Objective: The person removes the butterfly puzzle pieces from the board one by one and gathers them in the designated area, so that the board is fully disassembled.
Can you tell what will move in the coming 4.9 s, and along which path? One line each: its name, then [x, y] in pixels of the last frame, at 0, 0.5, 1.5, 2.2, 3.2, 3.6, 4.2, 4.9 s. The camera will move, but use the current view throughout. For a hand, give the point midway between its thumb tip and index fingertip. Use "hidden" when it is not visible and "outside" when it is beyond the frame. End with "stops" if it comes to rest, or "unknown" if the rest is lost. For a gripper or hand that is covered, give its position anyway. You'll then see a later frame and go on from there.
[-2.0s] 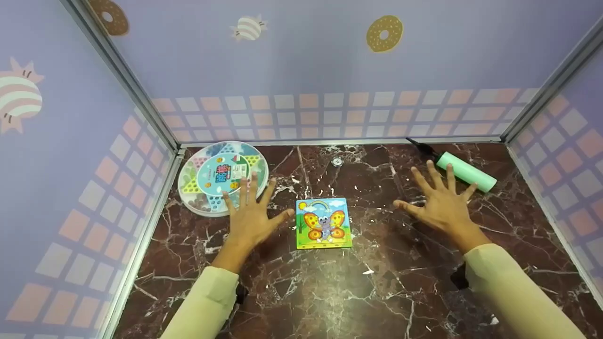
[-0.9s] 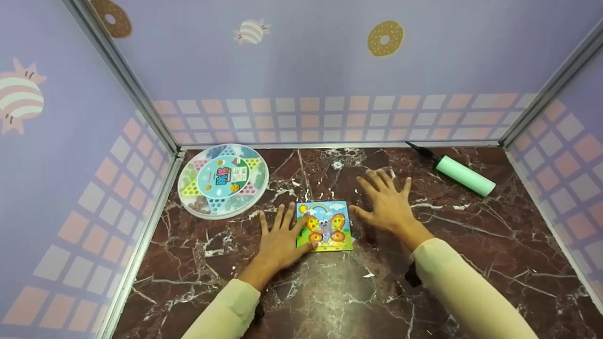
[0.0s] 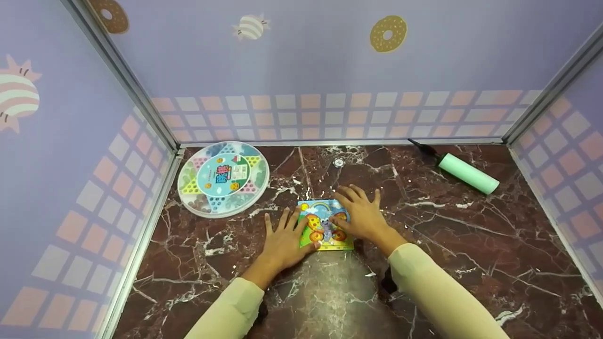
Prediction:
puzzle piece with yellow sun: [307, 209] [307, 209] [305, 209] [307, 209] [307, 209] [308, 210] [317, 207] [346, 199]
right hand: [328, 202] [313, 211] [302, 205] [304, 207] [304, 207] [303, 208] [312, 205] [342, 199]

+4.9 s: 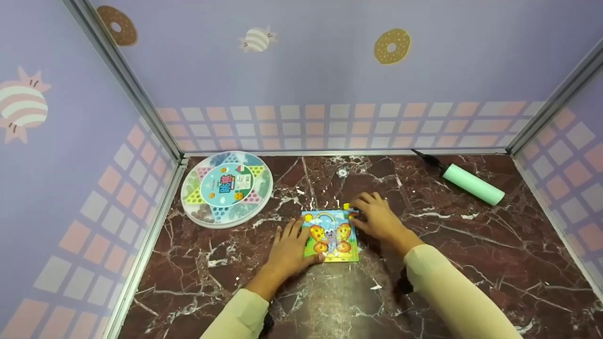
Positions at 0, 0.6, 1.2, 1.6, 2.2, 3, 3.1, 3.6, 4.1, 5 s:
puzzle piece with yellow sun: [351, 210] [369, 210] [375, 213] stops
right hand: [346, 210] [365, 210] [372, 213] [374, 213] [374, 214] [368, 212] [362, 211] [340, 216] [327, 218] [318, 217]

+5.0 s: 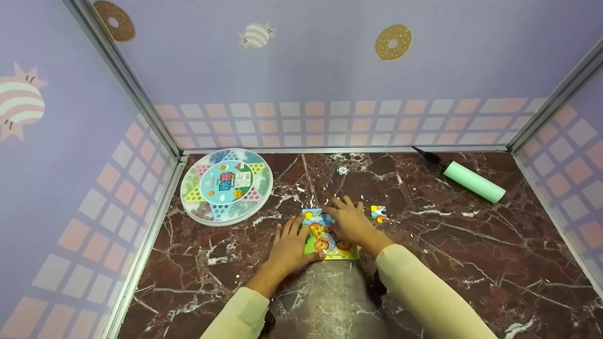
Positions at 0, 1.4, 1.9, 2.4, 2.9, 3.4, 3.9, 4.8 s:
blue puzzle piece with rainbow: [326, 217] [326, 216] [326, 216] [327, 216] [343, 213] [363, 210] [384, 209] [398, 212]
right hand: [319, 214] [318, 214] [319, 212] [322, 211] [338, 207] [359, 205] [381, 204] [394, 207]

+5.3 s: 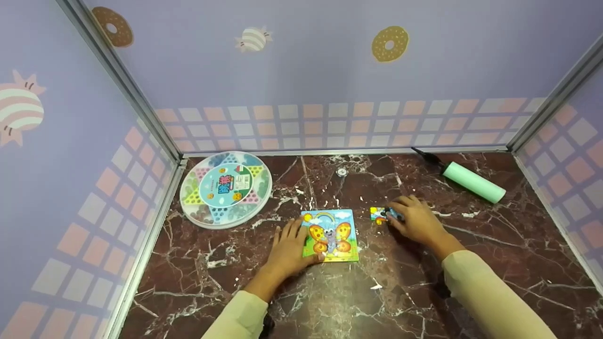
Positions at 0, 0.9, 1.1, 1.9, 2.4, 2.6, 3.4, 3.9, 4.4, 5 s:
right hand: [382, 207] [342, 219] [339, 220] [335, 220] [337, 218] [336, 217] [337, 216] [335, 216] [333, 217] [343, 215]

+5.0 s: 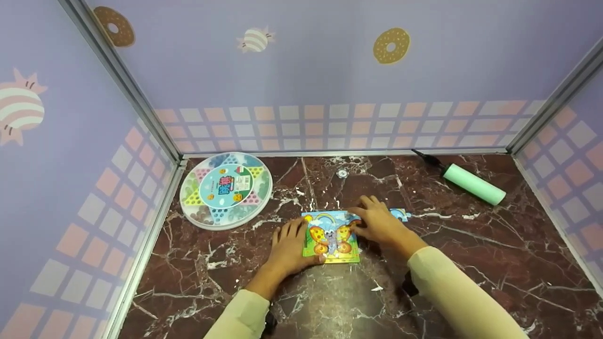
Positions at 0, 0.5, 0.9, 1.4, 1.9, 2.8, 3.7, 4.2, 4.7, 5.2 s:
puzzle piece with cloud and wing tip: [354, 218] [369, 214] [393, 216] [411, 214] [422, 215] hidden [421, 217] stops
right hand: [344, 216] [366, 218] [384, 216] [402, 210] [413, 210] [380, 210] [324, 230] [308, 236] [304, 237] [303, 235]

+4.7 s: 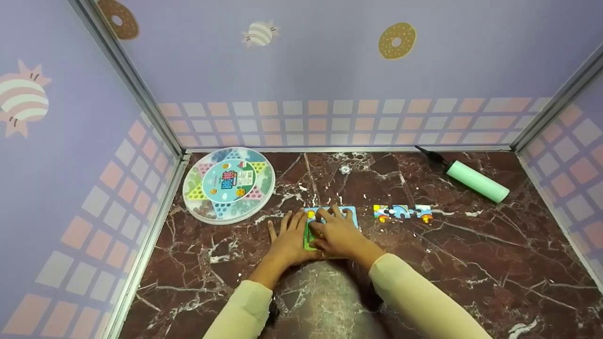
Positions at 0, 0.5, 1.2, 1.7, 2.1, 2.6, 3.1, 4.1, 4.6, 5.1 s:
green puzzle piece with butterfly wing: [312, 233] [311, 232] [312, 232] [311, 232] [312, 232] [327, 229] [349, 228] [376, 230] stops
right hand: [307, 232] [305, 230] [304, 228] [305, 227] [306, 226] [320, 225] [339, 224] [367, 225] [370, 227] [372, 228]

